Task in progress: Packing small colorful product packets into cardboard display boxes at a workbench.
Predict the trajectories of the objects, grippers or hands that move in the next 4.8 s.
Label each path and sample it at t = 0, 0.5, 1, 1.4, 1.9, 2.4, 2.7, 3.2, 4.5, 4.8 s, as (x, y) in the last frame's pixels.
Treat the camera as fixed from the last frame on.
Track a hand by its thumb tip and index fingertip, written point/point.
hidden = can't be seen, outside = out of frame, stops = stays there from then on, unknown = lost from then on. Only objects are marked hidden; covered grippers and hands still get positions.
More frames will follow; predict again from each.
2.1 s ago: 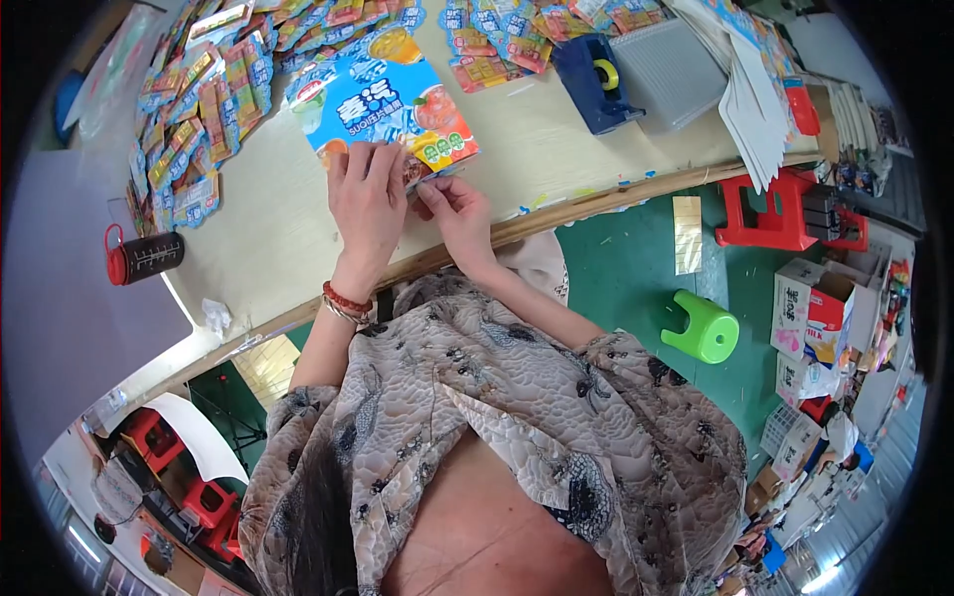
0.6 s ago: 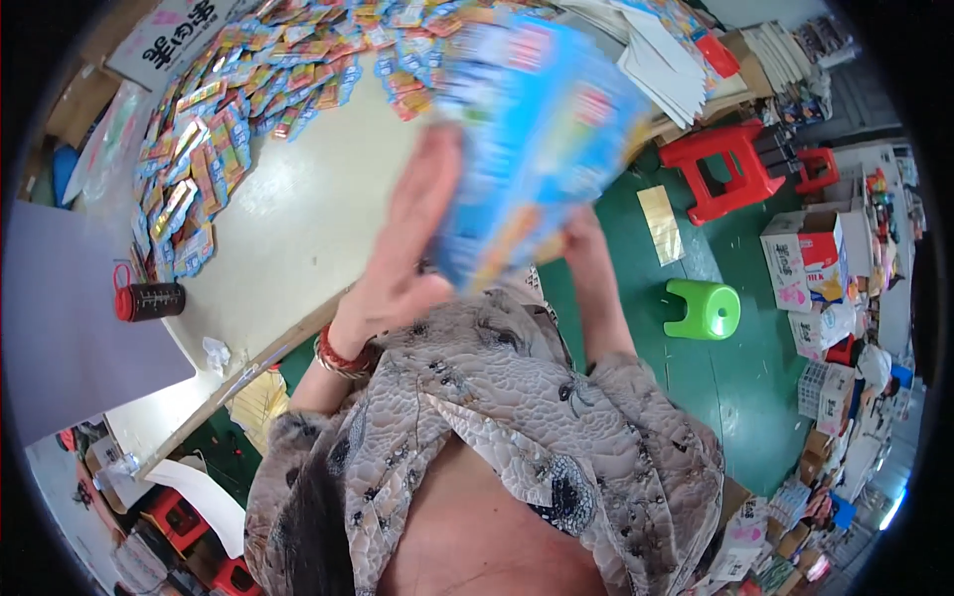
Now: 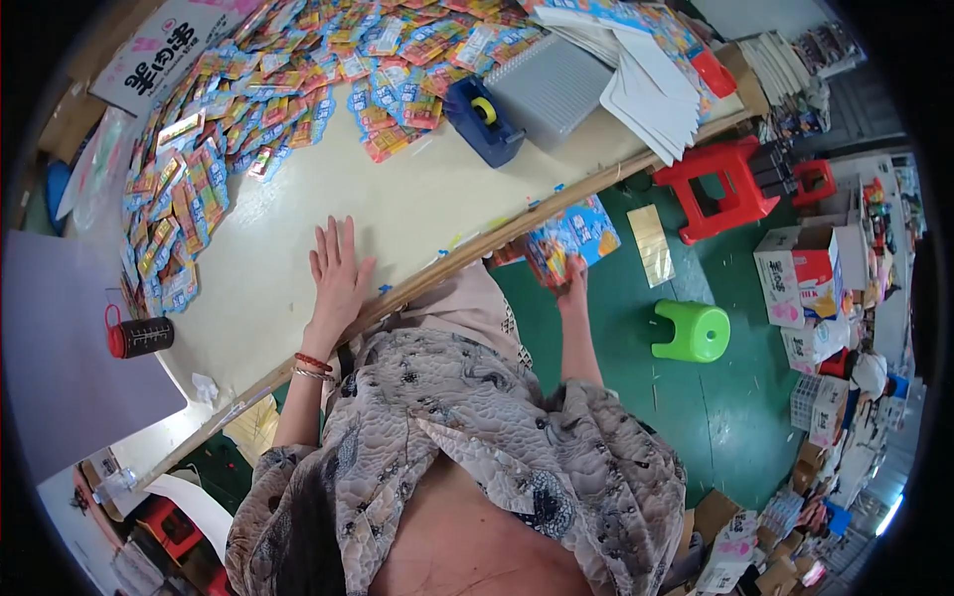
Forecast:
closed blue printed display box: (572, 238) (554, 213) stops
folding display box with white interior: (629, 48) (629, 48) (616, 31) (602, 30) (541, 12) (328, 159) (310, 174) (337, 190) (308, 186) (321, 195)
left hand: (373, 261)/(349, 221) (381, 271)/(362, 234) (376, 280)/(355, 244) (385, 277)/(362, 239) (308, 179)/(291, 152) (306, 139)/(288, 166) (270, 156)/(247, 180) (264, 247)/(243, 203) (342, 264)/(319, 236) (334, 272)/(324, 254)
right hand: (573, 258)/(576, 252) (602, 249)/(595, 250) (637, 72)/(654, 61) (642, 75)/(642, 74) outside (316, 101)/(266, 104) (301, 161)/(305, 127) (353, 124)/(351, 112) (332, 191)/(311, 192) (336, 198)/(321, 193)

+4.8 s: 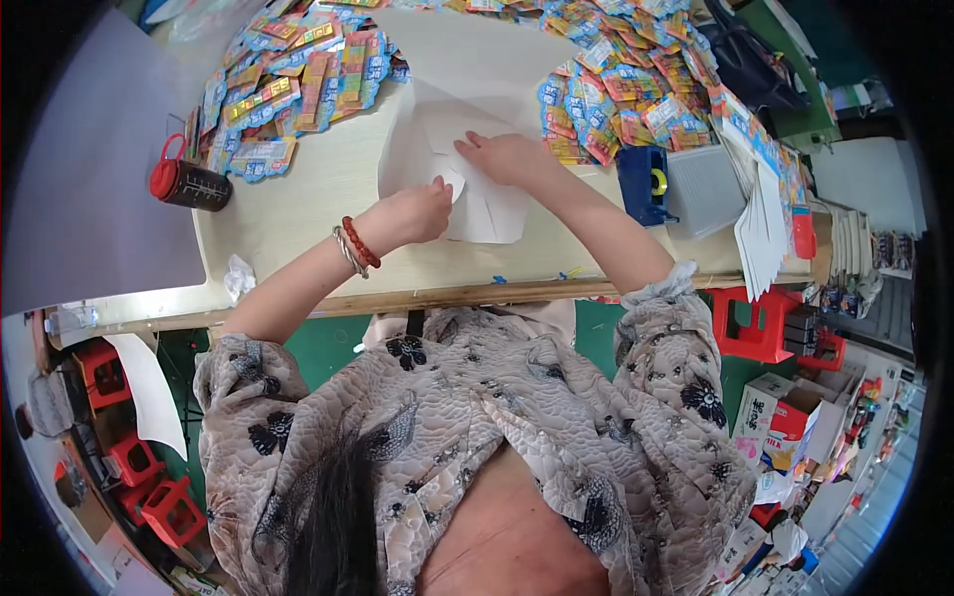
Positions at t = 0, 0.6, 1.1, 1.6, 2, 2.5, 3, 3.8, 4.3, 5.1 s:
folding display box with white interior: (462, 149) (431, 130) stops
clear ribbed plastic tray: (705, 189) (705, 189) (705, 189) (704, 185) (704, 183) (705, 185) (704, 186) (703, 186) (704, 184) (454, 79)
left hand: (438, 227)/(435, 204) (437, 217)/(427, 193) (473, 471)/(533, 444) outside (201, 545)/(200, 585) (205, 550)/(220, 595) outside (381, 207)/(364, 167) (417, 201)/(429, 177) (421, 150)/(314, 75)
right hand: (475, 160)/(459, 145) (513, 169)/(503, 155) (669, 201)/(684, 195) (674, 198)/(682, 200) (675, 198)/(681, 199) (676, 198)/(683, 200) (676, 198)/(683, 200) (679, 196)/(684, 198) (693, 191)/(697, 190) (561, 49)/(538, 26)

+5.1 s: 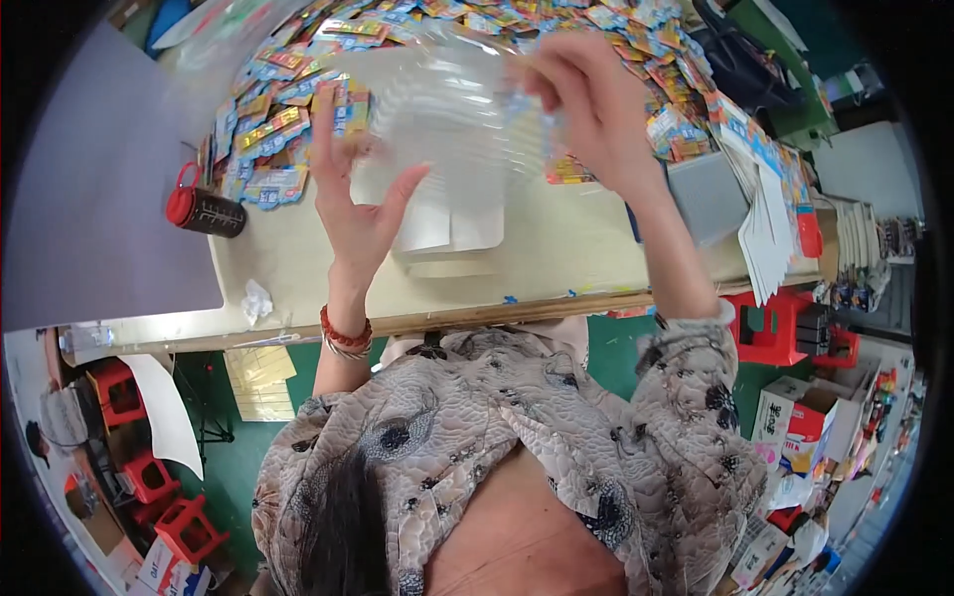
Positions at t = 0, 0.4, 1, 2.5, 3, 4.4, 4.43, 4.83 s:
folding display box with white interior: (440, 171) (441, 151) (433, 150) (375, 166) stops
clear ribbed plastic tray: (455, 112) (446, 174) (432, 185) (381, 206) stops
stack of colorful candy packets: hidden hidden hidden (505, 41) (516, 44) (511, 161) (510, 161) (501, 166)
left hand: (428, 179)/(323, 111) (430, 205)/(405, 157) (459, 228)/(463, 215) (531, 48)/(495, 44) (538, 53)/(495, 44) (519, 182)/(501, 164) (518, 183)/(500, 165) (505, 191)/(491, 175)
right hand: (552, 75)/(529, 56) (452, 116)/(439, 107) (492, 129)/(476, 117) (633, 61)/(630, 72) (605, 36)/(598, 38) (583, 178)/(567, 183) (582, 179)/(565, 185) (597, 182)/(607, 184)

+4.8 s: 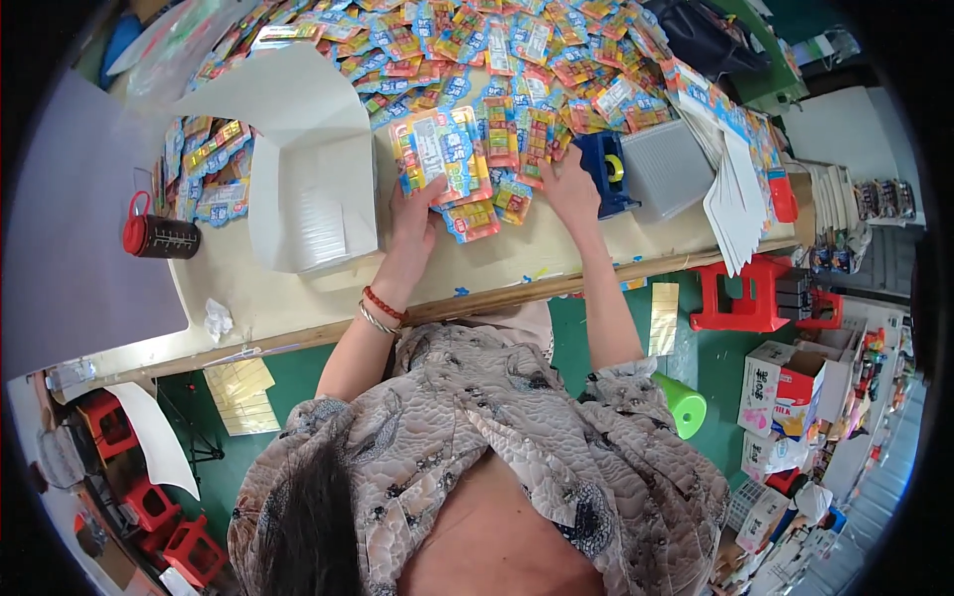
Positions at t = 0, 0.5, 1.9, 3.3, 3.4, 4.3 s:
stack of colorful candy packets: (440, 155) (462, 180) (469, 182) (491, 220) (491, 227) (477, 225)
small bunch of colorful candy packets: (513, 197) (528, 233) (559, 167) (505, 180) (505, 181) (559, 169)
left hand: (444, 180)/(431, 164) (456, 212)/(449, 188) (448, 203)/(446, 182) (461, 240)/(478, 220) (467, 241)/(481, 219) (451, 243)/(455, 223)
right hand: (543, 160)/(556, 160) (519, 225)/(513, 216) (568, 203)/(592, 174) (525, 192)/(524, 169) (524, 190)/(523, 167) (573, 141)/(577, 123)

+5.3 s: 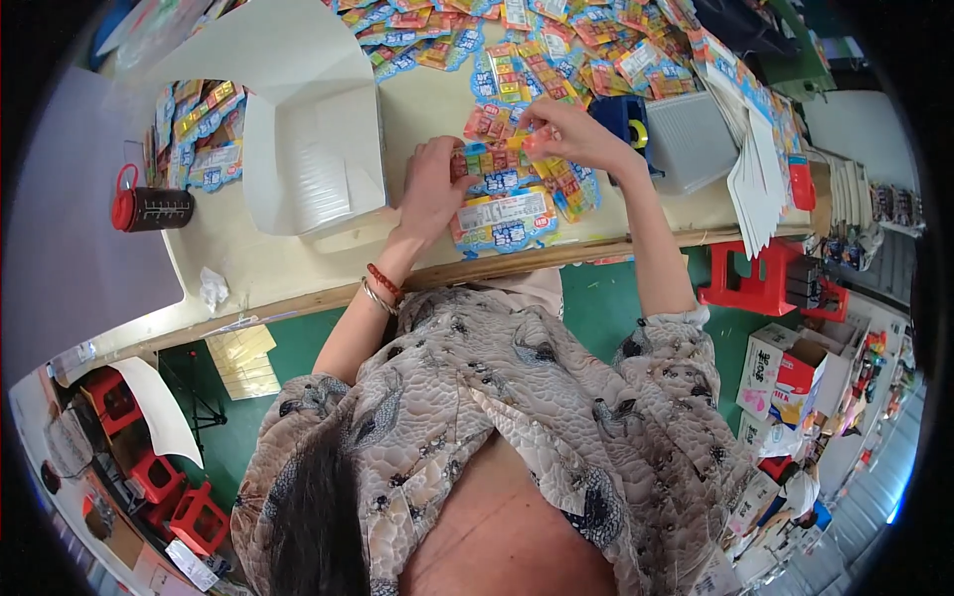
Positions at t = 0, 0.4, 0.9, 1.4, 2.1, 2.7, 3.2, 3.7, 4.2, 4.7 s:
stack of colorful candy packets: (492, 159) (490, 173) (508, 169) (489, 178) (491, 174) (496, 143) (495, 154) (495, 164) (503, 168) (504, 183)
small bunch of colorful candy packets: (566, 182) (551, 176) (533, 170) (536, 135) (527, 126) hidden hidden hidden hidden hidden
colorful candy packet with white label: (504, 222) (504, 222) (504, 222) (504, 222) (504, 222) (504, 222) (547, 204) (503, 188) hidden hidden
left hand: (475, 177)/(461, 148) (490, 183)/(476, 153) (499, 181)/(491, 144) (498, 140)/(492, 90) (466, 197)/(461, 150) (485, 176)/(459, 105) (473, 177)/(469, 137) (479, 181)/(444, 120) (488, 195)/(464, 128) (483, 209)/(472, 163)
right hand: (531, 149)/(523, 125) (466, 175)/(444, 161) (540, 201)/(541, 154) (558, 165)/(571, 123) (541, 152)/(557, 112) (539, 174)/(539, 146) (574, 223)/(567, 198) (533, 144)/(524, 143) (558, 156)/(559, 148) (477, 124)/(490, 113)

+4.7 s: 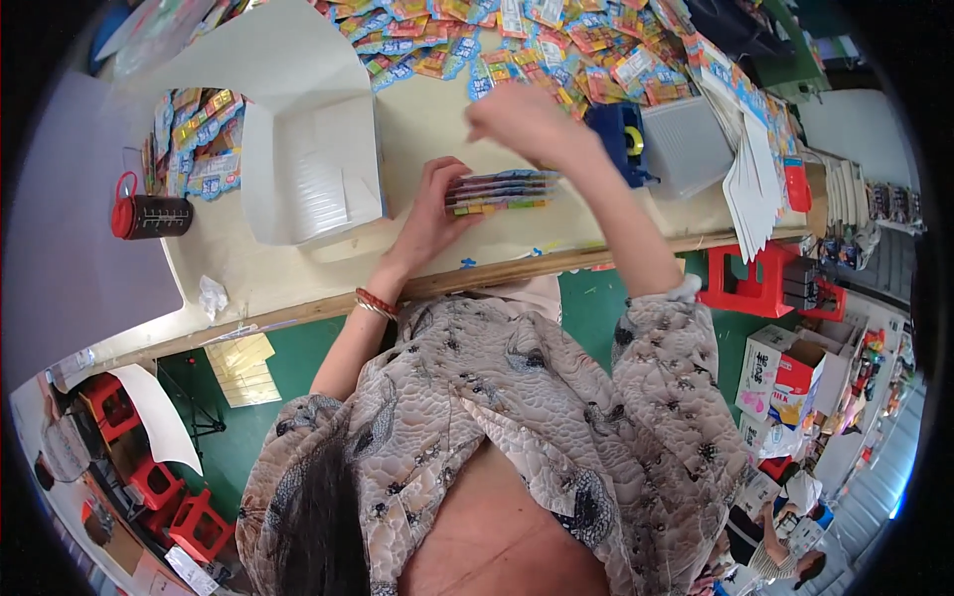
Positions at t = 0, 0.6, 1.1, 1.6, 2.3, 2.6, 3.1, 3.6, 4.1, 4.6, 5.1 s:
stack of colorful candy packets: (499, 191) (503, 184) (498, 197) (499, 193) (491, 206) (482, 186) (466, 188) (476, 203) stops
left hand: (479, 217)/(468, 171) (485, 216)/(471, 160) (476, 224)/(458, 179) (474, 215)/(459, 171) (470, 226)/(448, 161) (479, 230)/(439, 147) (462, 222)/(427, 172) (462, 237)/(441, 179) (459, 241)/(443, 177) (461, 238)/(426, 164) (461, 238)/(445, 176)
right hand: (473, 132)/(486, 121) (505, 100)/(488, 76) (525, 89)/(493, 73) (472, 174)/(465, 144) (520, 142)/(499, 134) (514, 83)/(525, 67) (483, 116)/(504, 73) (571, 90)/(520, 57) (565, 104)/(544, 60) (486, 152)/(479, 148) (477, 136)/(497, 74)

